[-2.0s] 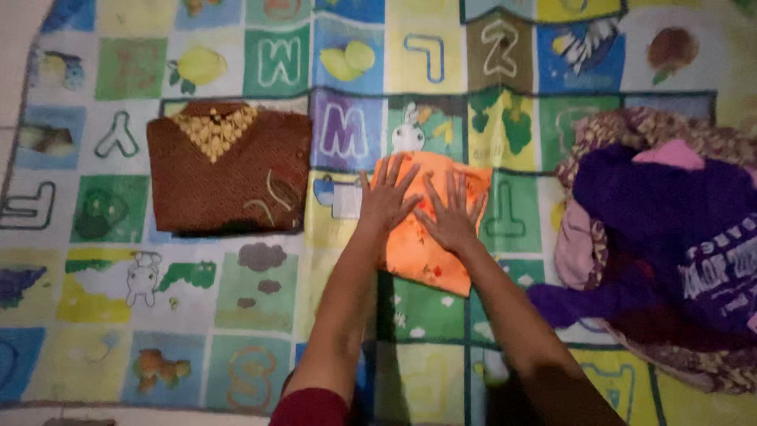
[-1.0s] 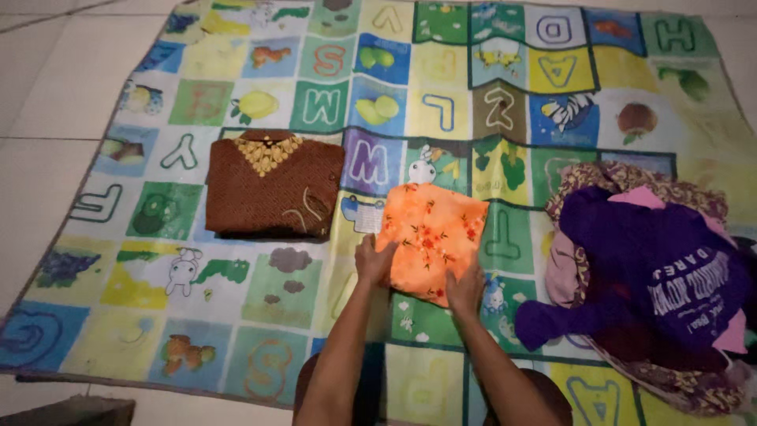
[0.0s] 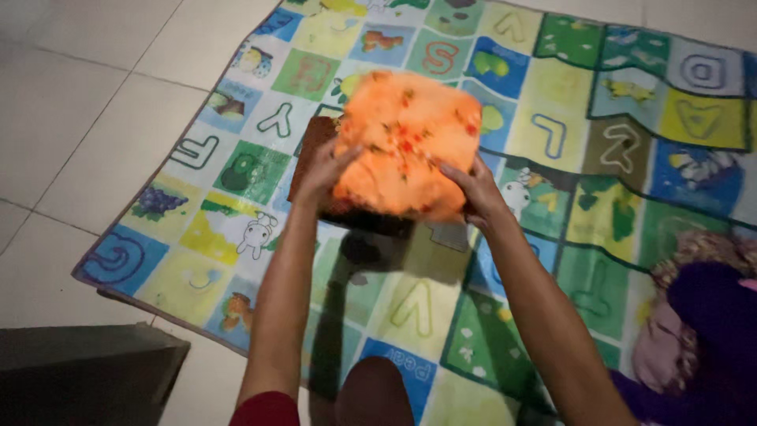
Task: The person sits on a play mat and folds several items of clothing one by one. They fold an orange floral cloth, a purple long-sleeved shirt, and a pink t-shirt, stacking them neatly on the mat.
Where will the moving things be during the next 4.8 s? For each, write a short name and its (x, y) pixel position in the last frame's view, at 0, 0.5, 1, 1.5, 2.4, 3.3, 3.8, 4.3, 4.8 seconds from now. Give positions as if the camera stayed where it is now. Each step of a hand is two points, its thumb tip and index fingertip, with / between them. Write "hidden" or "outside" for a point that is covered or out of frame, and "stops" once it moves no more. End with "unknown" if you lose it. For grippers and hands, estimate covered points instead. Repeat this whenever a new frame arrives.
orange floral cloth: (406, 144) (329, 125) (391, 172) stops
purple long-sleeved shirt: (716, 337) (716, 337) (716, 337) (716, 337) (716, 337) (748, 372) (645, 261) (601, 276) (628, 297)
left hand: (361, 153)/(362, 139) (293, 151)/(278, 135) (339, 162)/(332, 139) (364, 172)/(357, 147) (677, 347)/(679, 348) (740, 352)/(736, 305) (640, 260)/(661, 265) (597, 225)/(625, 240) (682, 331)/(672, 270)
right hand: (443, 171)/(446, 150) (363, 174)/(382, 149) (340, 172)/(349, 149) (411, 191)/(411, 186) outside outside outside (706, 420)/(735, 369) (752, 290)/outside

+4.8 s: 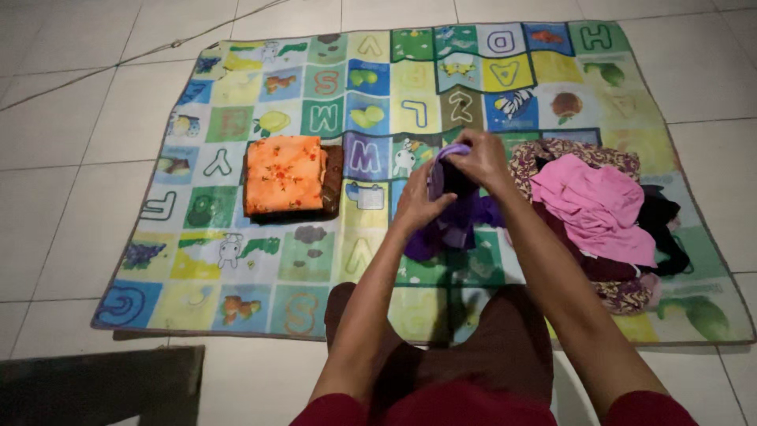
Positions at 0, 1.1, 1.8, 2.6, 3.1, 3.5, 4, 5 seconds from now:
purple long-sleeved shirt: (454, 201) (432, 187) (452, 159) (450, 159) (435, 182) (438, 188) (461, 191) (445, 187)
left hand: (445, 189)/(431, 164) (365, 168)/(368, 148) (334, 155)/(333, 150) (455, 184)/(433, 151) (367, 140)/(369, 136) (398, 131)/(395, 120) (440, 172)/(447, 143) (359, 151)/(364, 136)
right hand: (448, 155)/(456, 145) (512, 159)/(505, 142) (585, 74)/(579, 61) (474, 91)/(469, 78) (507, 100)/(502, 93) (448, 144)/(456, 130) (483, 114)/(473, 119) (575, 120)/(569, 106)

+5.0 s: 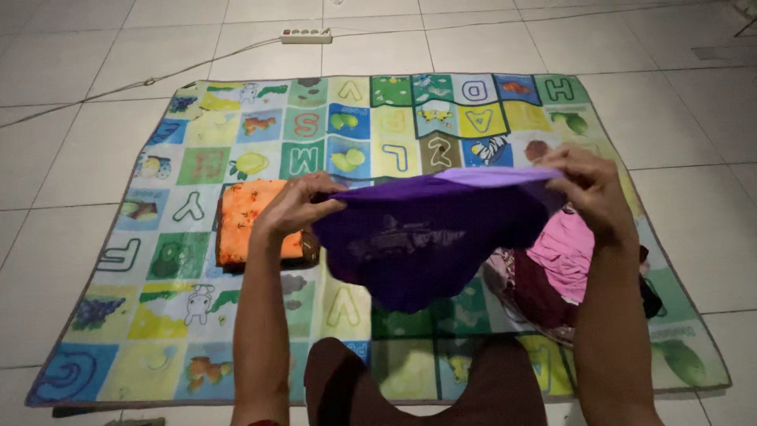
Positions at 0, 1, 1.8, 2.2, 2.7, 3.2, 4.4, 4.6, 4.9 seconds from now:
purple long-sleeved shirt: (426, 234) (450, 228) (438, 186) (427, 236) (422, 241) (426, 234) (423, 246) (421, 243) (419, 234)
left hand: (342, 207)/(347, 192) (395, 168)/(389, 172) (343, 159)/(351, 154) (337, 267)/(342, 257) (406, 324)/(402, 306) (398, 316)/(405, 300) (390, 302)/(383, 297) (365, 298)/(361, 292) (356, 282)/(357, 280)
right hand: (548, 184)/(541, 171) (530, 186)/(536, 173) (437, 246)/(429, 232) (373, 320)/(364, 311) (465, 288)/(463, 288) (468, 303)/(467, 293) (459, 294)/(467, 307) (466, 293)/(466, 296) (465, 265)/(473, 262)

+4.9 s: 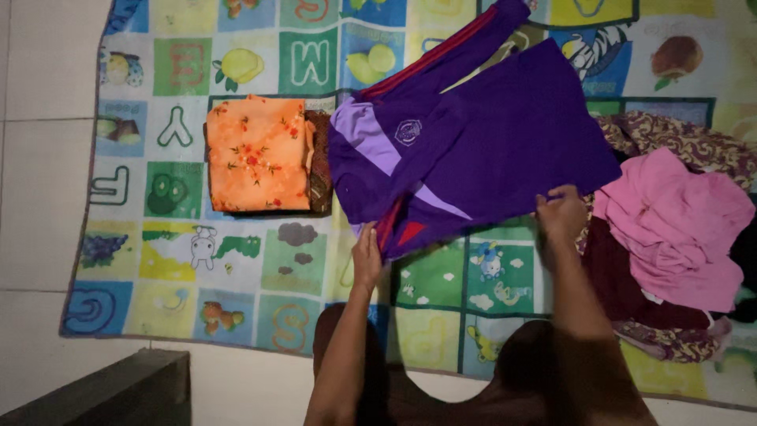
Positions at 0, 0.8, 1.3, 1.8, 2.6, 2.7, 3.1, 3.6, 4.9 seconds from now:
purple long-sleeved shirt: (473, 148) (464, 137) (459, 139) (465, 144) (460, 133) (460, 133) (454, 134) (471, 143) (456, 148)
left hand: (371, 231)/(374, 222) (374, 227)/(352, 224) (358, 242)/(349, 227) (367, 237)/(367, 234) (505, 171)/(506, 163) (505, 167)/(504, 161) (505, 144)/(497, 130) (514, 192)/(515, 171) (361, 218)/(347, 200)
right hand: (539, 199)/(555, 196) (473, 183)/(469, 176) (445, 224)/(441, 209) (465, 216)/(463, 201) (587, 168)/(593, 153) (588, 152)/(596, 136) (565, 128)/(574, 130) (607, 134)/(610, 137) (454, 119)/(461, 117)

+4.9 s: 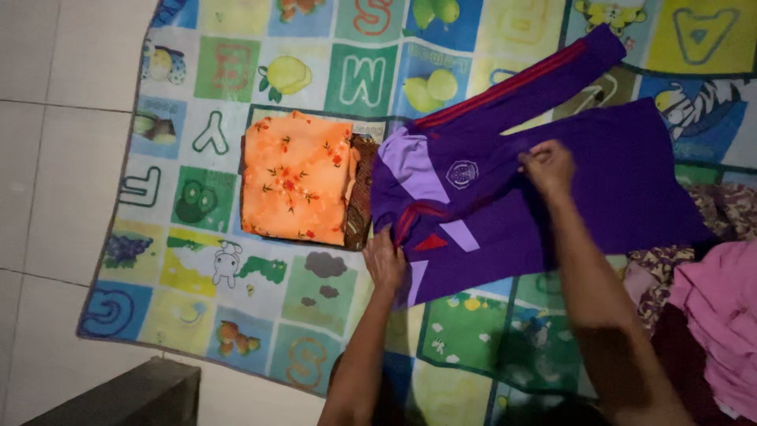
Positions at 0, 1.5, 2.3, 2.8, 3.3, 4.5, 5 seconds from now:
purple long-sleeved shirt: (520, 189) (546, 200) (535, 190) (529, 194) (523, 193) (542, 211) (558, 195)
left hand: (401, 249)/(389, 228) (462, 283)/(456, 268) (528, 254)/(530, 226) (391, 177)/(371, 160) (375, 164)/(370, 164) (533, 206)/(535, 173) (535, 197)/(542, 173)
right hand: (523, 154)/(533, 152) (635, 223)/(650, 207) (627, 216)/(666, 199) (501, 154)/(498, 135) (513, 130)/(516, 124) (638, 140)/(641, 136) (648, 105)/(643, 90)

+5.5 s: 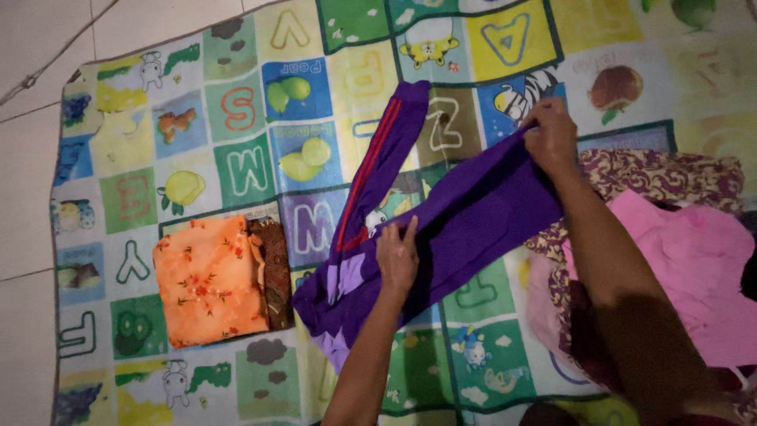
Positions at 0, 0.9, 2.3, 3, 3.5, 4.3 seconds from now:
purple long-sleeved shirt: (444, 231) (436, 254) (431, 261) (447, 258) (455, 252) (454, 246)
left hand: (408, 240)/(414, 220) (435, 253)/(422, 229) (333, 300)/(336, 288) (343, 291)/(336, 278) (457, 244)/(468, 213) (444, 296)/(450, 275)
right hand: (531, 133)/(527, 125) (488, 197)/(496, 167) (453, 289)/(453, 282) (475, 216)/(481, 197) (507, 279)/(508, 264) (535, 299)/(542, 279)

